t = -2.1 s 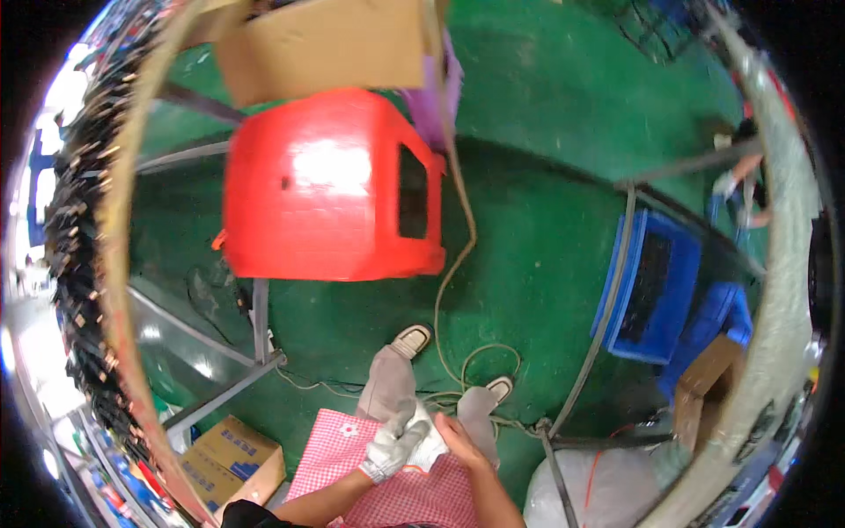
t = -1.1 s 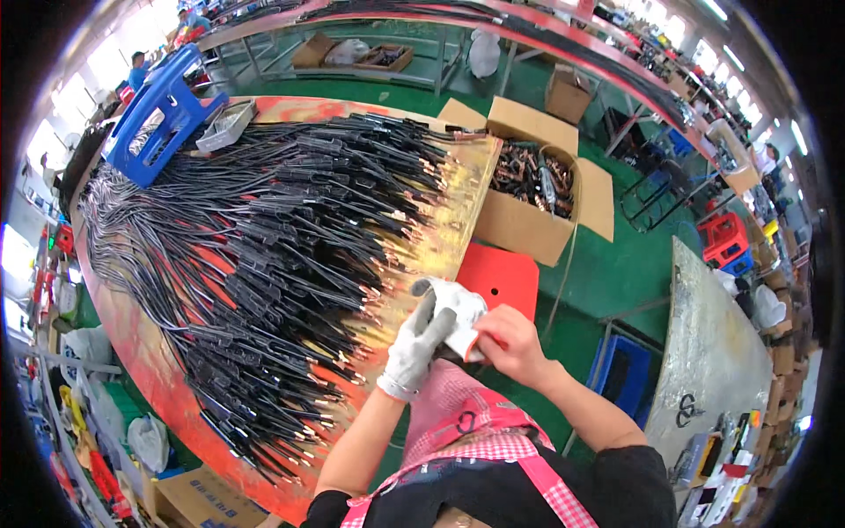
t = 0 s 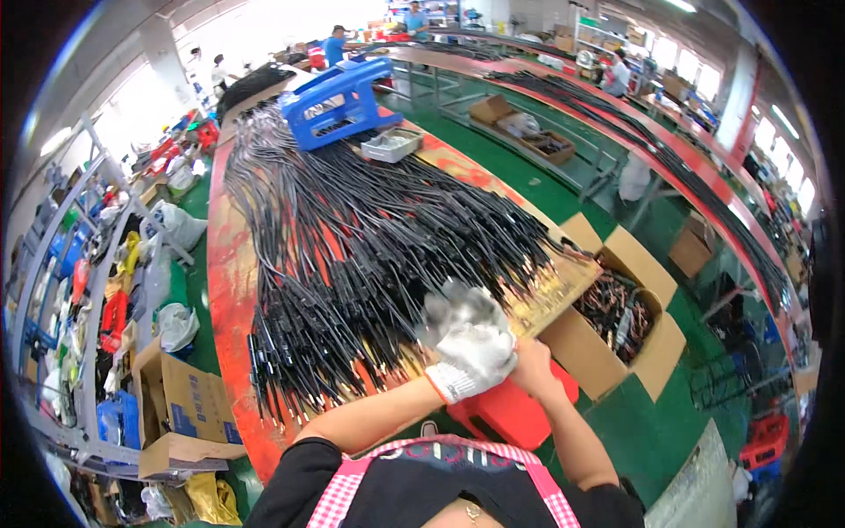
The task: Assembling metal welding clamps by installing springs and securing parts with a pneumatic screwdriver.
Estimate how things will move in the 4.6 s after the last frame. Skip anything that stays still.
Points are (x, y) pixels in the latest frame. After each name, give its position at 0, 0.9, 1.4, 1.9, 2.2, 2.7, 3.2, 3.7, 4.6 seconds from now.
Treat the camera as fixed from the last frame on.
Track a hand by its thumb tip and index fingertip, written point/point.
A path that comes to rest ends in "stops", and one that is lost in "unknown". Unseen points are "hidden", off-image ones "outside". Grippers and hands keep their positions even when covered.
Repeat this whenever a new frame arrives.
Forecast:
red plastic stool: (518, 409) (518, 409) (518, 409) (549, 404) hidden hidden hidden hidden hidden
left hand: (514, 353)/(496, 347) (488, 304)/(473, 299) (522, 360)/(524, 351) (505, 376)/(518, 364) (502, 370)/(516, 361) (579, 329)/(572, 318) (569, 284)/(559, 274) (536, 263)/(532, 264) (510, 128)/(517, 133)
right hand: (499, 347)/(501, 336) (467, 221)/(449, 228) (590, 322)/(574, 326) (520, 390)/(527, 391) (560, 343)/(563, 349) (568, 272)/(560, 266) (564, 264)/(563, 260) (535, 244)/(541, 241) (513, 264)/(521, 265)

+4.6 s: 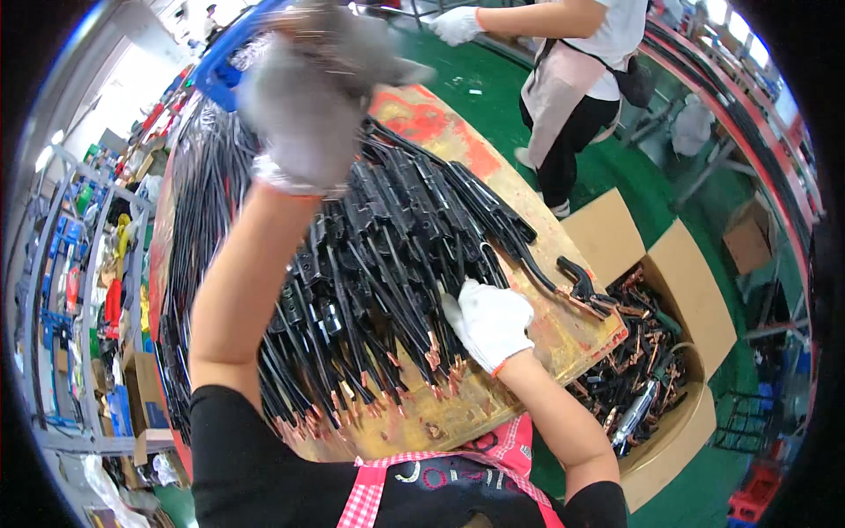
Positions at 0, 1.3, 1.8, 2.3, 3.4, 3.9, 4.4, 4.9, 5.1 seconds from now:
black cable with handle sleeve: hidden hidden hidden (480, 261) (480, 261) (480, 261) (480, 261) (480, 261) (468, 235)
open cardboard box of clamps: (639, 363) (639, 363) (639, 363) (639, 363) (619, 370) (601, 400) (620, 395) stops
left hand: (291, 19)/(337, 21) (476, 350)/(456, 336) (463, 327)/(429, 325) (454, 319)/(472, 305) (521, 424)/(554, 401) (527, 418)/(552, 397) (533, 412)/(552, 398) (485, 380)/(488, 369) (497, 312)/(506, 296)
right hand: (451, 303)/(471, 302) (480, 392)/(485, 382) (483, 312)/(500, 313) (516, 402)/(528, 393) (538, 405)/(538, 408) (519, 427)/(521, 429) (512, 485)/(510, 488) (578, 430)/(584, 431) (574, 427)/(587, 426)

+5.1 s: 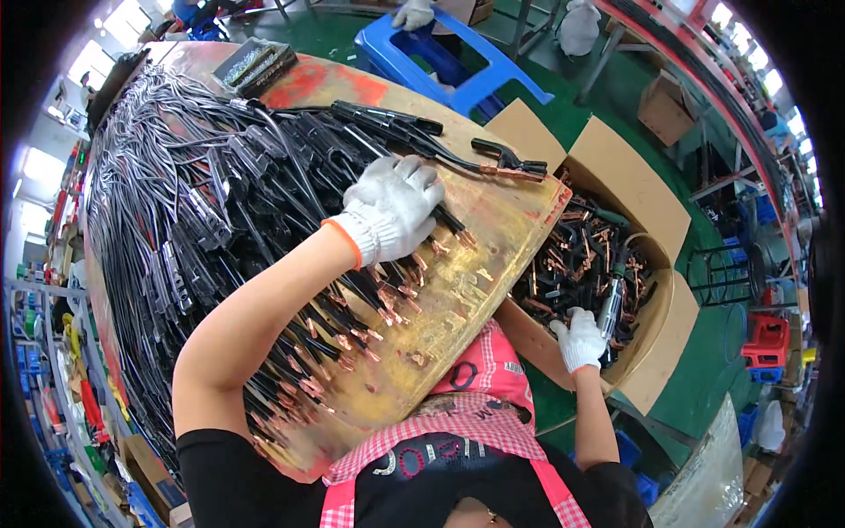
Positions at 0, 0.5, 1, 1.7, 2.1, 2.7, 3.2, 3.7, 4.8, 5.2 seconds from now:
black and copper welding clamp: hidden hidden hidden (521, 248) (500, 226) (492, 231) (481, 231) (472, 224) stops
black cable with handle sleeve: (370, 153) (403, 183) (443, 219) (383, 159) (381, 158) (380, 156) (380, 154) (374, 153) (370, 161) (370, 159)
left hand: (427, 216)/(430, 197) (397, 195)/(397, 174) (438, 215)/(436, 201) (470, 211)/(474, 206) (472, 212)/(471, 208) (468, 218)/(464, 218) (468, 221)/(460, 227) (444, 225)/(447, 213) (442, 232)/(430, 225) (441, 225)/(429, 219)
right hand: (559, 320)/(572, 315) (632, 299)/(623, 298) (532, 276)/(549, 270) (524, 249)/(530, 234) (485, 237)/(498, 211) (491, 247)/(489, 212) (476, 241)/(479, 227) (468, 233)/(476, 216) (468, 235)/(470, 213) (471, 232)/(472, 209)

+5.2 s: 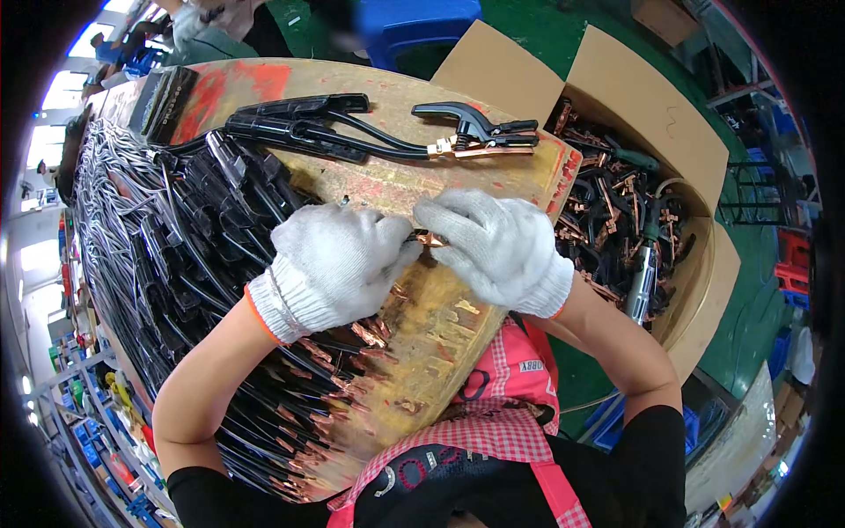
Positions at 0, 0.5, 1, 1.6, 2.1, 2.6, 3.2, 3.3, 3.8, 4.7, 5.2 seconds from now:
silver pneumatic screwdriver: (644, 275) (644, 275) (644, 275) (644, 275) (644, 275) (644, 275) (644, 275) (644, 275) (644, 275) (674, 247) (657, 218)
black and copper welding clamp: (434, 240) (439, 237) (441, 241) (433, 241) (435, 240) (437, 237) (432, 263) (432, 263) (440, 261) (489, 242) (496, 242)
left hand: (397, 249)/(380, 243) (406, 240)/(390, 231) (414, 250)/(399, 249) (393, 252)/(387, 237) (385, 256)/(372, 246) (388, 243)/(373, 236) (393, 274)/(388, 260) (397, 275)/(388, 264) (408, 277)/(394, 259) (455, 253)/(448, 224) (451, 252)/(440, 230)
right hand: (438, 253)/(434, 217) (437, 255)/(437, 218) (436, 255)/(439, 223) (429, 251)/(442, 230) (432, 252)/(439, 224) (432, 253)/(437, 226) (437, 267)/(437, 244) (442, 267)/(437, 248) (440, 273)/(437, 241) (686, 213)/(665, 204) (557, 190)/(589, 134)

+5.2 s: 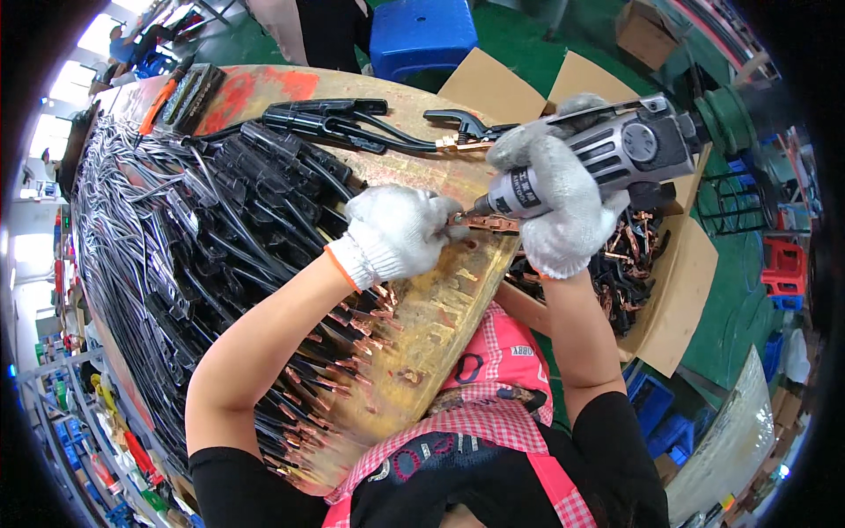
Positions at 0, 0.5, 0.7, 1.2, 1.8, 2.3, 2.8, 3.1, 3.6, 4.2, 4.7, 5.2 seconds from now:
silver pneumatic screwdriver: (601, 158) (601, 174) (602, 172) (598, 191) (637, 227) (627, 253) stops
black and copper welding clamp: (488, 223) (487, 224) (488, 223) (480, 229) (481, 236) (477, 215) (506, 194) stops
black and copper welding clamp: hidden hidden hidden hidden hidden hidden hidden (560, 255) (460, 240) (455, 236) (441, 246) (433, 243)
black cable with handle sleeve: (317, 161) (321, 167) (322, 167) (317, 163) (319, 160) (335, 159) stops
black cable with handle sleeve: hidden hidden hidden hidden hidden hidden (288, 168) (284, 172) (301, 177) stops
left hand: (450, 233)/(440, 216) (449, 234)/(445, 218) (448, 233)/(444, 216) (454, 231)/(441, 216) (450, 231)/(444, 209) (435, 209)/(443, 190) (347, 232)/(347, 224) (379, 233)/(379, 217) (416, 232)/(433, 221) (423, 233)/(424, 227) (422, 244)/(411, 246) (415, 244)/(398, 249)
right hand: (530, 149)/(549, 113) (534, 157)/(557, 118) (533, 164)/(549, 122) (498, 188)/(529, 143) (620, 225)/(626, 233) (488, 234)/(497, 202) (580, 267)/(585, 256) (578, 241)/(558, 223) (454, 254)/(464, 226) (447, 250)/(457, 221) (449, 261)/(438, 232) (429, 255)/(432, 229)

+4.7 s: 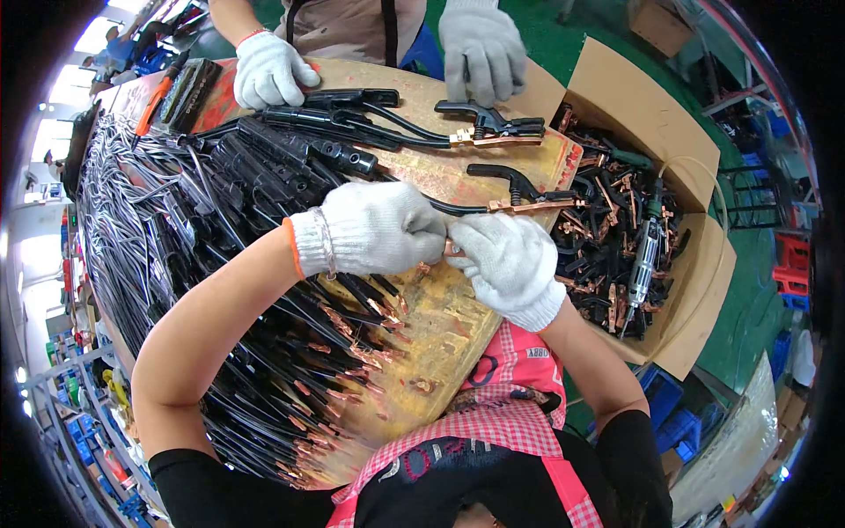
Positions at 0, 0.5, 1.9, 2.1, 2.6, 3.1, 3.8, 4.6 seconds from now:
silver pneumatic screwdriver: (647, 256) (647, 256) (647, 256) (648, 236) (658, 244) (636, 192) (639, 232) (669, 247)
black and copper welding clamp: (456, 249) (444, 250) (474, 247) (480, 234) (484, 221) (493, 223) (500, 230) (505, 167)
black cable with handle sleeve: (298, 185) (303, 183) (294, 182) (296, 189) (295, 192) (309, 186) (309, 191) (318, 165)
left hand: (435, 249)/(424, 250) (428, 250)/(410, 253) (424, 264)/(437, 221) (442, 254)/(445, 222) (453, 246)/(450, 216) (449, 242)/(440, 225) (448, 245)/(442, 226) (476, 197)/(472, 174)
right hand: (464, 265)/(453, 234) (443, 260)/(446, 232) (556, 243)/(581, 213) (626, 251)/(663, 239) (683, 213)/(667, 199) (602, 157)/(597, 109) (539, 204)/(558, 153) (649, 251)/(653, 255)

